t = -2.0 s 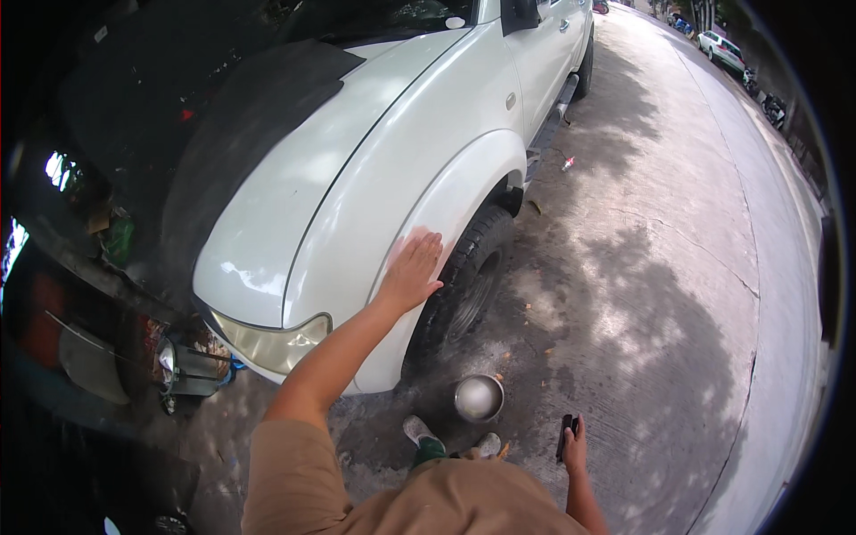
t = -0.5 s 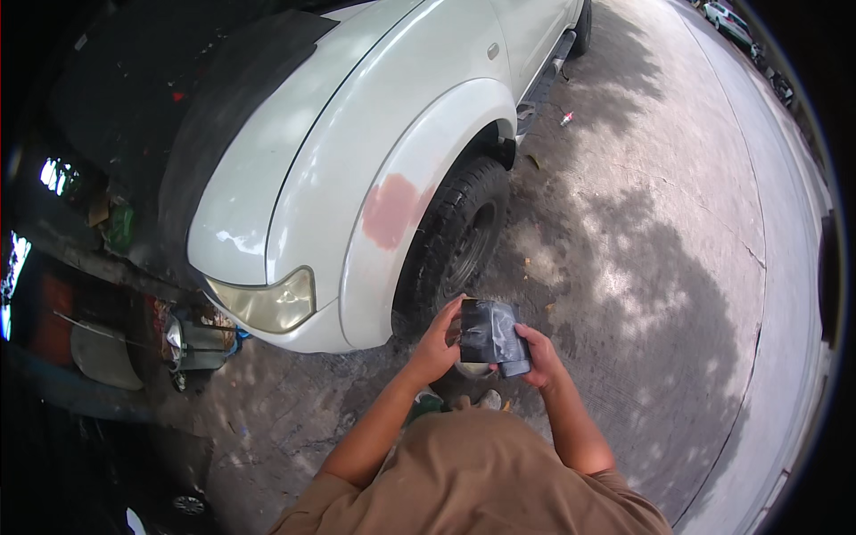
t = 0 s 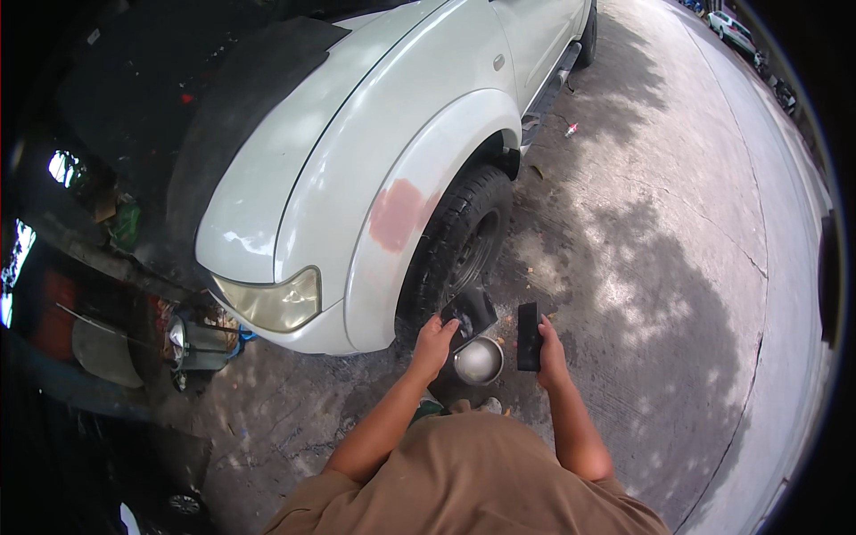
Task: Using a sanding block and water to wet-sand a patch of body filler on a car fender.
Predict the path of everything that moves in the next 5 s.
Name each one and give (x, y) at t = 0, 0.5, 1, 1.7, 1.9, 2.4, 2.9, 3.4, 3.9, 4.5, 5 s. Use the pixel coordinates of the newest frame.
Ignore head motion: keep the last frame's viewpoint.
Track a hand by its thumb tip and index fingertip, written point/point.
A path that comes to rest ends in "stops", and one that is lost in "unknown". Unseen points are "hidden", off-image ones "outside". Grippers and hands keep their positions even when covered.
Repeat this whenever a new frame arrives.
black sanding block: (528, 337) (516, 345) (524, 355) (495, 366) (485, 365) (480, 342) (485, 337) (501, 338) (482, 379) (492, 384) (500, 387)
dark sandpaper sheet: (468, 316) (473, 324) (474, 328) (475, 336) (477, 329) (480, 335) (485, 333) (493, 344) (483, 377) (493, 383) (500, 387)
left hand: (458, 321)/(464, 310) (442, 316)/(446, 309) (446, 317)/(450, 309) (454, 323)/(473, 320) (450, 322)/(464, 321) (462, 330)/(471, 324) (476, 333)/(481, 320) (482, 332)/(485, 325) (478, 375)/(475, 385) (468, 380)/(464, 385) (475, 359)/(480, 356)
right hand: (542, 324)/(531, 315) (514, 335)/(513, 315) (519, 343)/(509, 323) (488, 349)/(479, 333) (480, 354)/(475, 335) (476, 353)/(497, 316) (480, 351)/(501, 314) (519, 328)/(507, 329) (479, 384)/(495, 365) (471, 379)/(469, 383) (505, 374)/(500, 382)

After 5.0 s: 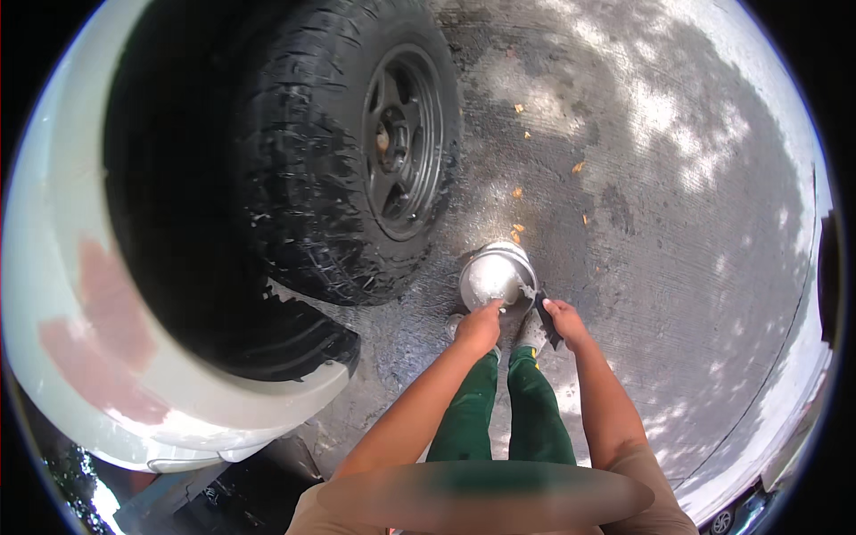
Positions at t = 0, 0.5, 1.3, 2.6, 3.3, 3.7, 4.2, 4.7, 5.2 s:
black sanding block: (548, 321) (485, 320) (129, 307) (103, 271) (79, 262) (96, 281) (146, 338) (83, 260) (110, 288)
dark sandpaper sheet: (548, 321) (482, 318) (128, 308) (102, 271) (79, 263) (95, 281) (146, 339) (82, 260) (109, 287)
left hand: (496, 313)/(503, 301) (113, 299)/(90, 241) (68, 326)/(29, 255) unknown
right hand: (549, 302)/(546, 309) (486, 340)/(490, 297) (177, 327)/(106, 327) (155, 302)/(90, 306) (130, 298)/(67, 297) (147, 314)/(83, 309) (185, 344)/(114, 350) (134, 292)/(72, 298) (155, 312)/(87, 308)

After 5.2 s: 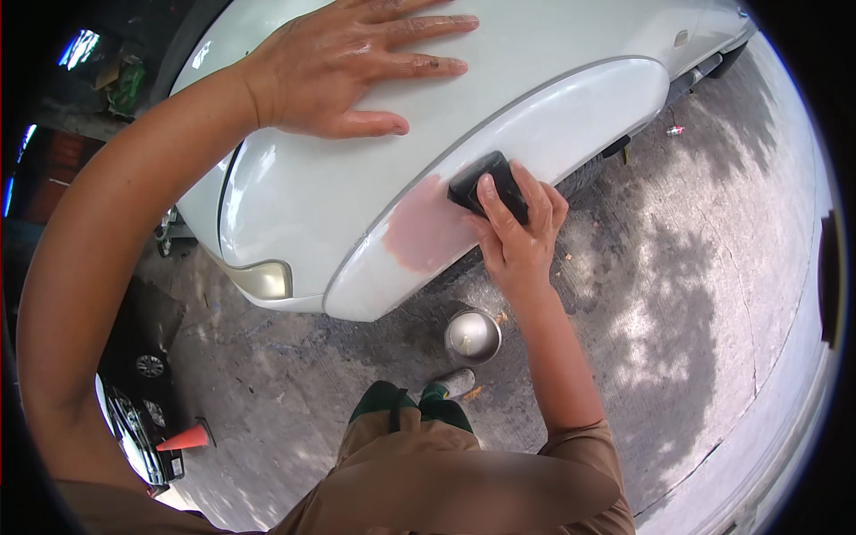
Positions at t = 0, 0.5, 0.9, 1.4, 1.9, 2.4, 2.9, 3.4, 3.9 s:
black sanding block: (488, 189) (480, 216) (474, 208) (485, 159) (499, 215) (484, 134) (477, 182) (493, 216) (464, 134)
dark sandpaper sheet: (486, 186) (477, 214) (472, 207) (482, 156) (497, 212) (481, 131) (475, 179) (490, 215) (461, 130)
right hand: (470, 216)/(478, 179) (460, 231)/(466, 196) (462, 222)/(462, 183) (471, 207)/(468, 169) (479, 221)/(485, 189) (470, 177)/(476, 137) (459, 215)/(466, 178) (470, 231)/(475, 200) (453, 184)/(457, 142)

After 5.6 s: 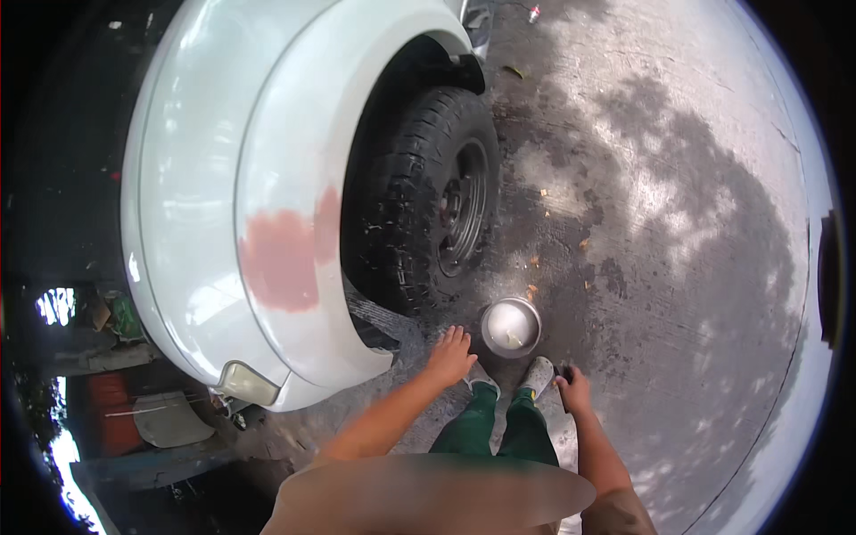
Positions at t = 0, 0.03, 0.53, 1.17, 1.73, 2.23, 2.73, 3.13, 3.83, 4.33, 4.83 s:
black sanding block: (567, 385) (548, 376) (508, 354) (545, 363) (616, 438) (621, 410) (619, 400) (621, 399) (613, 399) (404, 288) (303, 164)
dark sandpaper sheet: (567, 383) (548, 374) (508, 354) (545, 363) (616, 438) (621, 410) (619, 400) (621, 399) (613, 399) (401, 287) (301, 164)
left hand: (469, 358)/(461, 332) (476, 362)/(468, 340) (502, 343)/(496, 345) (473, 314)/(475, 312) (361, 149)/(328, 98) (367, 246)/(332, 194) (357, 315)/(329, 273) (349, 276)/(316, 230) (350, 310)/(319, 268) (281, 266)/(277, 199) (270, 288)/(272, 181)
right hand: (558, 388)/(570, 375) (548, 378)/(560, 365) (507, 337)/(509, 340) (541, 354)/(547, 355) (604, 427)/(613, 425) (615, 408)/(624, 405) (610, 401)/(617, 394) (615, 389)/(624, 385) (607, 390)/(615, 383) (403, 307)/(401, 270) (315, 202)/(295, 165)

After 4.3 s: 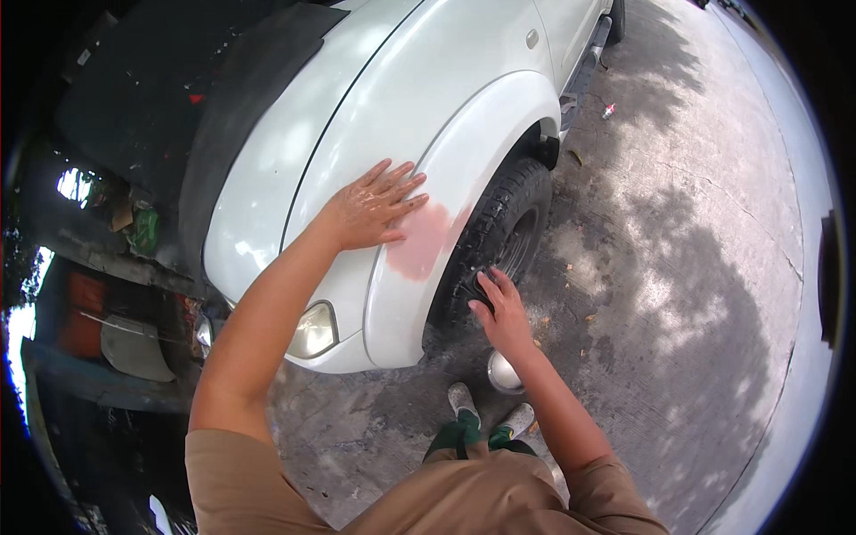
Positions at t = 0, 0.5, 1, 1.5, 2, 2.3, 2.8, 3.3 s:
black sanding block: (481, 292) (452, 176) (432, 228) (431, 215) (444, 221) (448, 219) (456, 217) (451, 235)
dark sandpaper sheet: (480, 290) (449, 175) (429, 226) (429, 214) (443, 220) (447, 218) (455, 216) (450, 233)
left hand: (400, 240)/(423, 191) (388, 252)/(428, 177) (382, 244)/(424, 170) (442, 148)/(460, 138) (428, 178)/(458, 169) (419, 184)/(457, 174) (417, 180)/(459, 171) (415, 177)/(464, 169)
right hand: (476, 306)/(484, 278) (446, 206)/(449, 174) (425, 245)/(432, 216) (421, 231)/(429, 197) (434, 252)/(439, 215) (437, 250)/(441, 214) (445, 239)/(452, 204) (434, 253)/(446, 218)

